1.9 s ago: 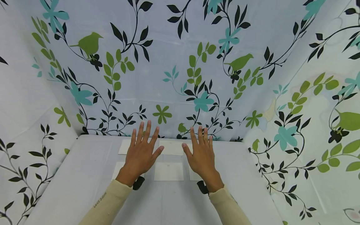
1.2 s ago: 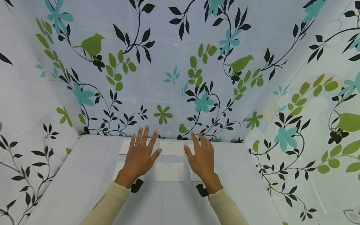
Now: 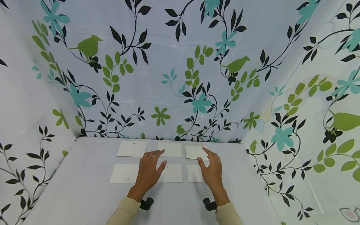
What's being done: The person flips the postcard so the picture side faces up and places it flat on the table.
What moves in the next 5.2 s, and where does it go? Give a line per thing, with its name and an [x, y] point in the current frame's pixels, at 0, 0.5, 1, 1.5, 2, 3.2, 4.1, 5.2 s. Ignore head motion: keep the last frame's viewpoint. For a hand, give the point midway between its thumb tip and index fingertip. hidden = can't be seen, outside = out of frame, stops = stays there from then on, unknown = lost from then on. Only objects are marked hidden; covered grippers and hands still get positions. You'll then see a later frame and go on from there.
left hand: [163, 156] [172, 162] [179, 165] [183, 169] [186, 171] [186, 174] [186, 170] [184, 167]
right hand: [197, 152] [203, 157] [207, 164] [209, 169] [210, 172] [211, 172] [212, 170] [213, 168]

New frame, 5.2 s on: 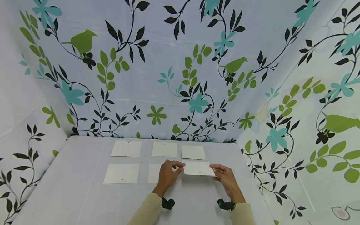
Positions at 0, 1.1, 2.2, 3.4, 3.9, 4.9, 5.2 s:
left hand: [181, 167] [182, 165] [181, 164] [181, 168] [181, 169] [180, 174] [180, 175]
right hand: [209, 168] [208, 168] [209, 166] [208, 169] [207, 171] [206, 176] [206, 176]

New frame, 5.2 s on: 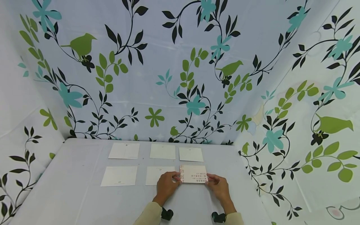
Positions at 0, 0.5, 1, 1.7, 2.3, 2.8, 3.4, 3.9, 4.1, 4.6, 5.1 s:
left hand: [178, 177] [177, 179] [177, 179] [177, 178] [174, 177] [172, 176] [167, 175] [161, 174] [158, 174] [152, 174] [146, 176]
right hand: [203, 178] [203, 179] [204, 180] [204, 181] [203, 178] [198, 176] [193, 175] [188, 173] [186, 173] [181, 174] [177, 175]

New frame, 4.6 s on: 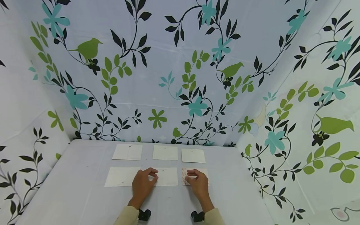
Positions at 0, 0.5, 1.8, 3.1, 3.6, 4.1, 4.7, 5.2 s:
left hand: [154, 174] [149, 176] [148, 177] [148, 173] stops
right hand: [183, 174] [179, 175] [174, 176] [175, 174] stops

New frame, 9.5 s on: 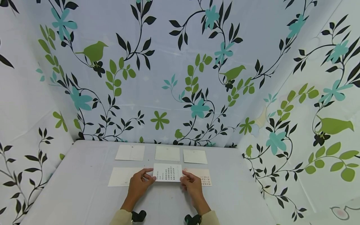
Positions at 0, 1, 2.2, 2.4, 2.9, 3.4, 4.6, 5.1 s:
left hand: [152, 173] [152, 174] [151, 177] [151, 177] [151, 179] [151, 180] [145, 177] [141, 177]
right hand: [179, 175] [177, 176] [178, 178] [178, 179] [178, 181] [178, 182] [172, 181] [169, 181]

